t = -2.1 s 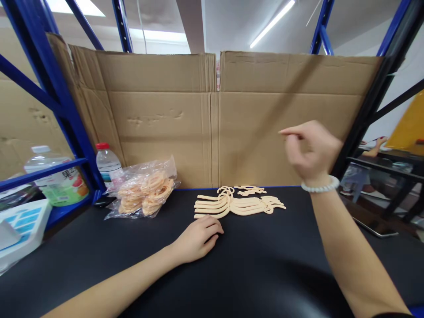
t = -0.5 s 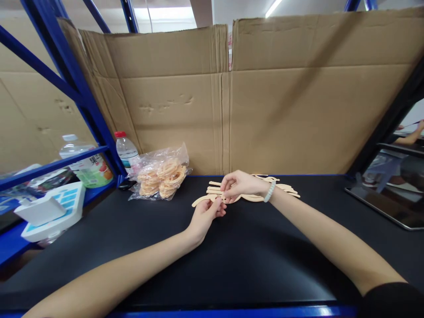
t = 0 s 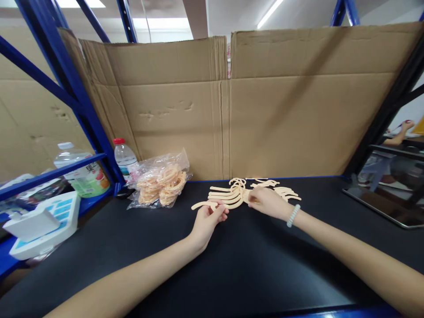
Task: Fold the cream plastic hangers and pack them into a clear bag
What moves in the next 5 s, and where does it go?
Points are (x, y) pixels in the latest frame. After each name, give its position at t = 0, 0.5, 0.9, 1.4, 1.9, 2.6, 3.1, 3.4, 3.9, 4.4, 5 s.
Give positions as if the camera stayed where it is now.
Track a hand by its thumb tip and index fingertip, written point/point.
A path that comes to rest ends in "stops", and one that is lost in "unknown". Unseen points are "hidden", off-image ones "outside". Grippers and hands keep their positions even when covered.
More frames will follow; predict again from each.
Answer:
cream plastic hanger: (242, 198) (260, 191) (262, 188) (264, 188) (262, 193) (262, 187) (252, 211) stops
small cream hanger end piece: (206, 204) (207, 201) (209, 200) (209, 199) (205, 200) (209, 203) (201, 228) stops
left hand: (228, 205)/(224, 206) (226, 204)/(222, 206) (221, 203)/(216, 205) (222, 204)/(218, 206) (223, 207)/(214, 207) (236, 218)/(235, 227) (249, 265)/(259, 243) (248, 263)/(257, 242) (247, 259)/(258, 241) stops
right hand: (250, 202)/(251, 204) (263, 197)/(265, 199) (266, 197)/(265, 197) (267, 194)/(263, 194) (264, 199)/(260, 198) (265, 192)/(261, 187) (259, 215)/(254, 215) (288, 184)/(287, 184) unknown

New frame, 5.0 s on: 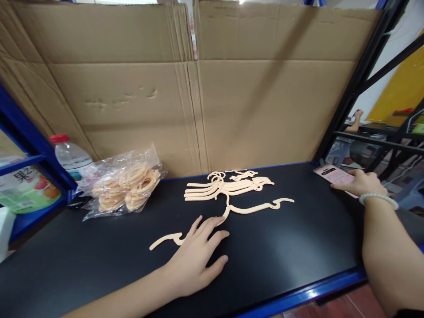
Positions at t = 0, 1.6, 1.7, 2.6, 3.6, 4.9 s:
cream plastic hanger: (220, 192) (220, 192) (220, 192) (220, 192) (220, 192) (234, 170)
small cream hanger end piece: (239, 177) (239, 177) (239, 177) (234, 179) (208, 217) (188, 190)
left hand: (220, 257)/(230, 238) (220, 256)/(229, 236) (219, 253)/(227, 234) (219, 255)/(225, 234) (218, 224)/(216, 222) (185, 195)/(182, 193)

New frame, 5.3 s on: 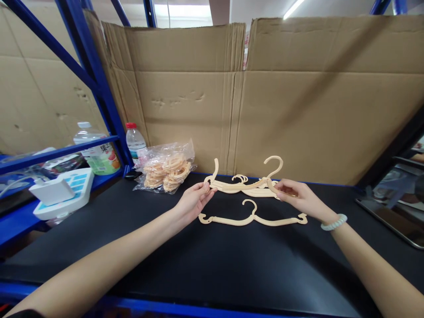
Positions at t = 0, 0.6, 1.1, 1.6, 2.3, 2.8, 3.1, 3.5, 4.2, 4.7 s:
cream plastic hanger: (254, 217) (254, 217) (254, 217) (254, 217) (254, 217) (254, 217) (254, 217) (254, 217) (255, 212) (252, 207)
cream plastic hanger: (267, 181) (268, 183) (269, 186) (264, 192) (253, 185) (257, 179) (250, 209) (257, 212) (254, 211) (251, 206)
small cream hanger end piece: (201, 217) (201, 217) (201, 217) (201, 217) (201, 217) (201, 217) (201, 217) (201, 217) (200, 213) (199, 206)
small cream hanger end piece: (212, 177) (205, 178) (211, 180) (209, 186) (198, 183) (203, 179) (201, 211) (200, 211) (199, 211) (194, 212)
left hand: (210, 185)/(209, 185) (219, 188)/(214, 190) (221, 190)/(218, 192) (221, 198)/(214, 198) (213, 194)/(207, 193) (235, 226)/(240, 229) (247, 276)/(257, 252) (248, 276)/(256, 252) (245, 272)/(251, 231) (243, 258)/(244, 221)
right hand: (274, 193)/(275, 195) (275, 194)/(276, 197) (277, 191)/(275, 193) (274, 195)/(268, 195) (267, 197)/(263, 198) (269, 195)/(267, 194) (269, 222)/(269, 223) (280, 228)/(277, 229) (278, 223)/(268, 217) (276, 220)/(268, 219)

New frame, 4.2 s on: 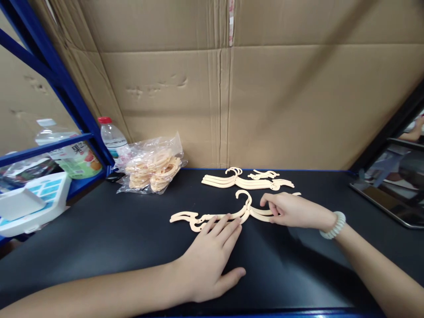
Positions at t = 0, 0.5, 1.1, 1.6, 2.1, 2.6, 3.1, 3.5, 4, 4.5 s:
cream plastic hanger: (249, 210) (245, 205) (245, 201) stops
small cream hanger end piece: (186, 219) (185, 210) (186, 202) (187, 201) stops
small cream hanger end piece: (187, 214) (182, 215) (184, 207) (184, 206) stops
left hand: (241, 274)/(246, 229) (239, 259)/(239, 219) (237, 250)/(237, 213) (236, 248)/(236, 212) unknown
right hand: (274, 217)/(263, 211) (272, 214)/(264, 213) (270, 211)/(262, 210) (270, 208)/(262, 208) (269, 207)/(261, 207) (268, 207)/(262, 207) (268, 206)/(262, 207) (268, 207)/(261, 206) (269, 188)/(266, 187) (263, 174)/(260, 174)

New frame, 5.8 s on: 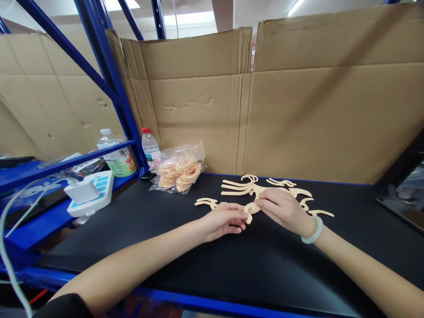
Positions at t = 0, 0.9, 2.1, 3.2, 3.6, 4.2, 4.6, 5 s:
cream plastic hanger: (253, 189) (254, 187) (279, 184) (268, 184) (269, 175) (264, 199) (264, 207) (264, 209)
small cream hanger end piece: (250, 210) (233, 196) (218, 177) (210, 181) (211, 187) (211, 213) (209, 214) (209, 207)
left hand: (253, 217)/(248, 219) (241, 199)/(236, 203) (231, 185)/(226, 188) (228, 188)/(222, 189) (231, 190)/(226, 190) (260, 258)/(276, 254) (259, 256)/(266, 244) (259, 255)/(264, 237)
right hand: (261, 204)/(256, 208) (271, 193)/(273, 195) (289, 192)/(284, 190) (287, 196)/(281, 194) (289, 191)/(283, 189) (286, 212)/(286, 216) (289, 219)/(288, 221) (291, 216)/(288, 216)

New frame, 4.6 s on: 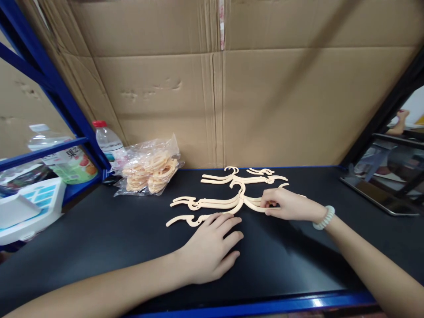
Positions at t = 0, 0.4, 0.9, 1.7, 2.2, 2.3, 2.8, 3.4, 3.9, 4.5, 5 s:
small cream hanger end piece: (183, 218) (183, 210) (183, 212) (187, 206) stops
left hand: (237, 254)/(244, 240) (236, 253)/(242, 233) (235, 252)/(239, 227) (236, 253)/(242, 222) (235, 252)/(243, 223) (235, 255)/(248, 229) (234, 255)/(250, 235) stops
right hand: (266, 210)/(265, 212) (269, 207)/(266, 207) (251, 208)/(246, 191) (244, 215)/(243, 192) (249, 204)/(242, 197) (249, 202)/(244, 200) (257, 201)/(263, 210) (256, 222)/(266, 226) (258, 231)/(265, 232) (262, 230)/(263, 227) (266, 208)/(270, 210)

